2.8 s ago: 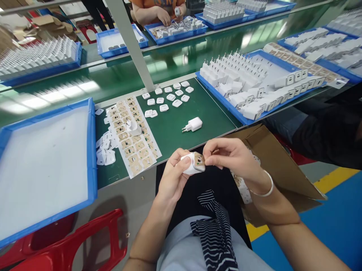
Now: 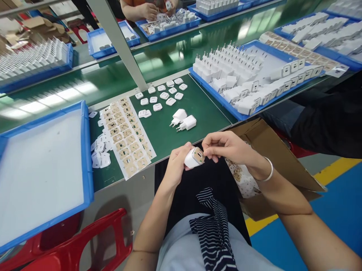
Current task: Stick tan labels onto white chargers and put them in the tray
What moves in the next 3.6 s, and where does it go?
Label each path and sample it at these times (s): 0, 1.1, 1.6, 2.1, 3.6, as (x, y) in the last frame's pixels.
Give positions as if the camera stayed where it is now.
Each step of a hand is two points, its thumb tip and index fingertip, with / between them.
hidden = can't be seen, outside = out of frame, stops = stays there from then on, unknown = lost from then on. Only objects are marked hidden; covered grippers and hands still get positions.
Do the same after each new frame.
white charger: (193, 157) (197, 153) (193, 160) (157, 132) (147, 123)
sheet of tan labels: (127, 138) (127, 138) (127, 138) (127, 138) (117, 147)
tan label backing: (198, 155) (200, 148) (225, 139) hidden hidden
left hand: (193, 141)/(198, 159) (187, 141)/(198, 152) (190, 142)/(201, 158) (163, 131)/(159, 125) (142, 164)/(147, 160)
right hand: (202, 153)/(209, 155) (208, 157)/(207, 159) (230, 141)/(233, 142) (237, 172)/(238, 171) (164, 157)/(160, 158)

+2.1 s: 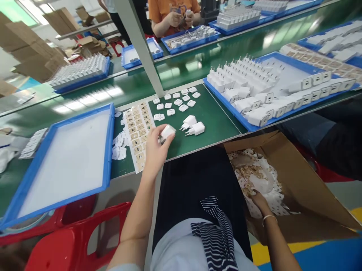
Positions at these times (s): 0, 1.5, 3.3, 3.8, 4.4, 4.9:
white charger: (167, 133) (160, 125) stops
sheet of tan labels: (139, 135) (134, 142) (212, 97) (209, 101) (210, 110) (189, 113)
left hand: (173, 133)/(170, 127) (152, 161)/(156, 158) (224, 132)/(225, 117) (218, 137)/(223, 125) (185, 154)/(188, 144) (134, 189)/(134, 181)
right hand: (246, 184)/(247, 183) (171, 156)/(167, 157) (217, 98)/(219, 79) unknown

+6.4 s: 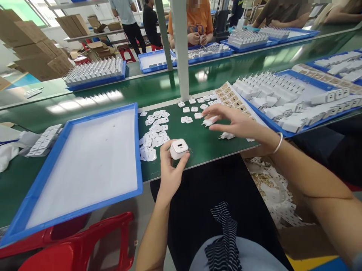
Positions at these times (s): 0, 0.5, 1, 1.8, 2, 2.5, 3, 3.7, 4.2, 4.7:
white charger: (211, 120) (205, 129) (192, 161) (198, 189) (193, 186) (186, 176) (200, 173) (205, 176) (206, 177) (209, 179)
white charger: (179, 149) (184, 162) (184, 174) (179, 204) (175, 200) (166, 190) (187, 179) (198, 183) (198, 182) (201, 183)
white printed faceplate: hidden hidden hidden hidden hidden (170, 147) (201, 161) (213, 169) (211, 172) (213, 173)
left hand: (187, 154)/(179, 143) (194, 166)/(186, 154) (196, 169)/(185, 151) (198, 199)/(190, 186) (194, 194)/(186, 181) (189, 186)/(180, 174) (208, 183)/(199, 167) (210, 181)/(203, 166) (209, 182)/(204, 166) (212, 184)/(207, 167)
right hand: (209, 130)/(200, 118) (208, 132)/(202, 125) (193, 161)/(185, 158) (163, 135)/(160, 135) (168, 133)/(165, 129) (172, 144)/(176, 146) (214, 163)/(206, 168) (216, 171)/(212, 162) (214, 174)/(209, 165) (215, 177)/(225, 166)

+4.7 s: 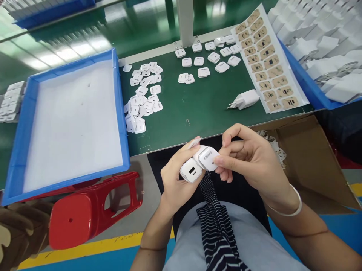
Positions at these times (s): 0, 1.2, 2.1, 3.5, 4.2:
white charger: (204, 157) (200, 154) (195, 149) (191, 152) (195, 152)
white charger: (191, 170) (185, 166) (185, 163) (187, 166) (189, 166)
white printed faceplate: (209, 158) (201, 155) (197, 147) stops
white printed faceplate: (194, 142) (189, 141) (192, 163) (188, 166) (190, 166)
left hand: (207, 166)/(202, 149) (204, 163)/(195, 147) (199, 159)/(197, 145) stops
right hand: (211, 164)/(228, 149) (203, 163)/(218, 148) (189, 163)/(200, 168) (184, 164)/(198, 169) (193, 163)/(202, 171)

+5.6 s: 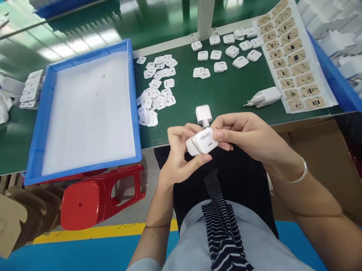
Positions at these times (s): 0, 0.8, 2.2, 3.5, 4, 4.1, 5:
white charger: (204, 115) (204, 115) (160, 124) (120, 150) stops
white charger: (196, 145) (197, 156) (104, 159) (106, 153) stops
white charger: (266, 97) (266, 97) (266, 97) (262, 97) (170, 157) (166, 157) (187, 153)
white printed faceplate: (205, 140) (207, 154) (102, 150) hidden hidden hidden hidden
white printed faceplate: hidden hidden hidden hidden hidden (166, 103) (202, 151)
left hand: (211, 159)/(196, 138) (215, 174)/(202, 149) (117, 166)/(105, 143) unknown
right hand: (211, 134)/(218, 145) (203, 152)/(224, 158) (165, 131)/(158, 109) (253, 107)/(253, 93) (169, 122)/(161, 111) (171, 119)/(164, 107) (212, 159)/(202, 160)

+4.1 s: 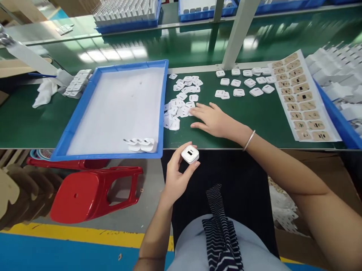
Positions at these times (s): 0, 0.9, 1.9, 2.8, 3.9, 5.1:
white charger: (190, 154) (211, 154) (226, 159) (226, 161) (227, 164) (241, 161)
white printed faceplate: (191, 111) (220, 156) (235, 161) (227, 165) (224, 167) (221, 164)
left hand: (198, 162)/(191, 144) (226, 157)/(210, 151) (230, 176)/(222, 154) (231, 182)/(226, 157) (230, 184)/(228, 159) (230, 168)/(221, 158)
right hand: (194, 125)/(189, 114) (228, 165)/(219, 164) (238, 162)/(235, 153) (229, 168)/(226, 157) (226, 168)/(230, 157) (265, 141)/(236, 143)

